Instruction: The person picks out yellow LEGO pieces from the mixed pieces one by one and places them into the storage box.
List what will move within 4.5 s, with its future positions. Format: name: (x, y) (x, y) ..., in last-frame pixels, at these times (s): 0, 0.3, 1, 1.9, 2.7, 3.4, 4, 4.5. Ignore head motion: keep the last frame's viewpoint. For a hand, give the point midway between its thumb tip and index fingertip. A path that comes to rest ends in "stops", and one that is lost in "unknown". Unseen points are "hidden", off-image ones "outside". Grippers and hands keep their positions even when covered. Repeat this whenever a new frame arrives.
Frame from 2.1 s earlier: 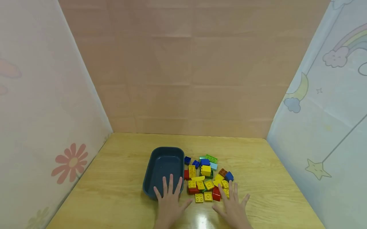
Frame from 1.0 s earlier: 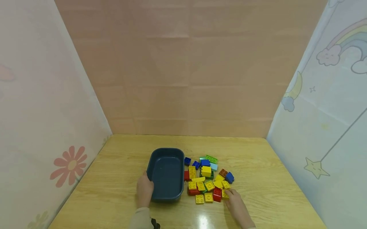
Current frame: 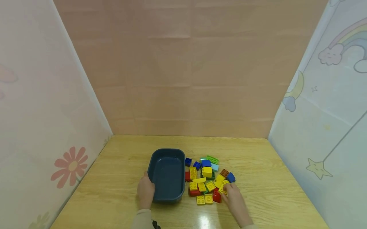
yellow square brick: (223, 190) (205, 183) (168, 187) (165, 195) stops
right hand: (225, 196) (206, 187) (169, 193) (171, 200) (169, 194) (198, 192) (207, 199) (209, 204)

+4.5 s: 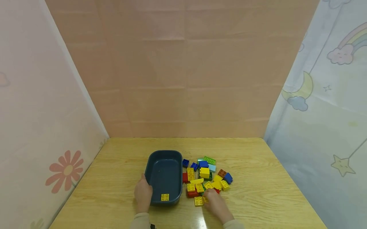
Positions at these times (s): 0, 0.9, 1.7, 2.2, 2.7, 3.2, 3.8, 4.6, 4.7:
yellow square brick: (205, 200) (204, 198) (177, 185) (165, 194) stops
right hand: (207, 205) (207, 204) (178, 190) (167, 201) (167, 202) (165, 206) (169, 198) (191, 188) (193, 188)

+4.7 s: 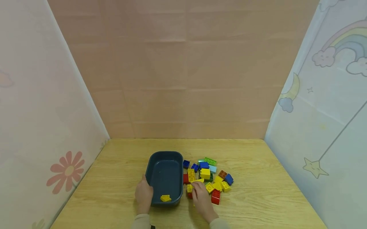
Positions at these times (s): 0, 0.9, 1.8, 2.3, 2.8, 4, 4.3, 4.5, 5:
yellow square brick: hidden (198, 189) (198, 188) (194, 182) (181, 183) (163, 195) stops
right hand: (193, 189) (199, 192) (200, 193) (196, 190) (183, 191) (165, 202) (163, 203) (161, 203) (160, 202)

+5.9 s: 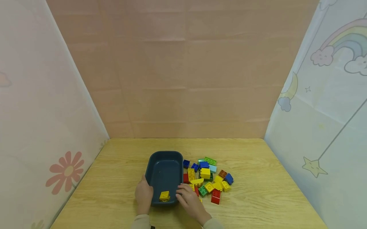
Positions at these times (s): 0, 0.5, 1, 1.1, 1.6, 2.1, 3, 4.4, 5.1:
long curved yellow brick: (197, 181) (197, 181) (197, 181) (197, 181) (197, 181) (195, 183) (195, 184) (194, 180) (175, 177)
right hand: (178, 196) (198, 184) (206, 187) (207, 187) (203, 187) (201, 187) (201, 188) (200, 184) (181, 183)

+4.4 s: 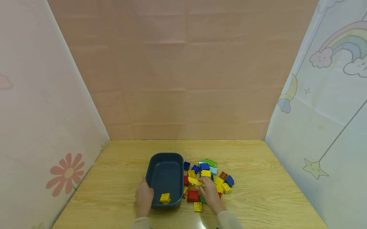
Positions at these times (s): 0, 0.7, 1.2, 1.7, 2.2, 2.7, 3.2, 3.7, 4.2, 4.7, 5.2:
long curved yellow brick: (195, 181) (175, 179) (162, 186) (158, 189) stops
right hand: (200, 186) (181, 185) (167, 192) (164, 196) (161, 201) (160, 205) (165, 193) (180, 183) (192, 178) (202, 178) (204, 178)

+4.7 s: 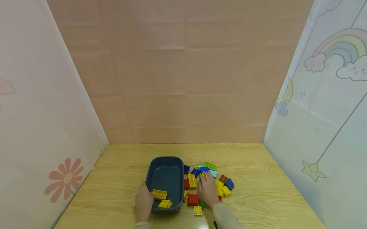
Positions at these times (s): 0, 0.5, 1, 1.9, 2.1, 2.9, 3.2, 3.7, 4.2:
tall yellow block: (204, 176) (204, 177) (203, 178) (181, 180) (177, 183) (170, 192) (170, 193) (169, 199) (169, 199)
right hand: (202, 181) (204, 181) (203, 181) (180, 186) (176, 189) (170, 199) (169, 201) (170, 204) (170, 204)

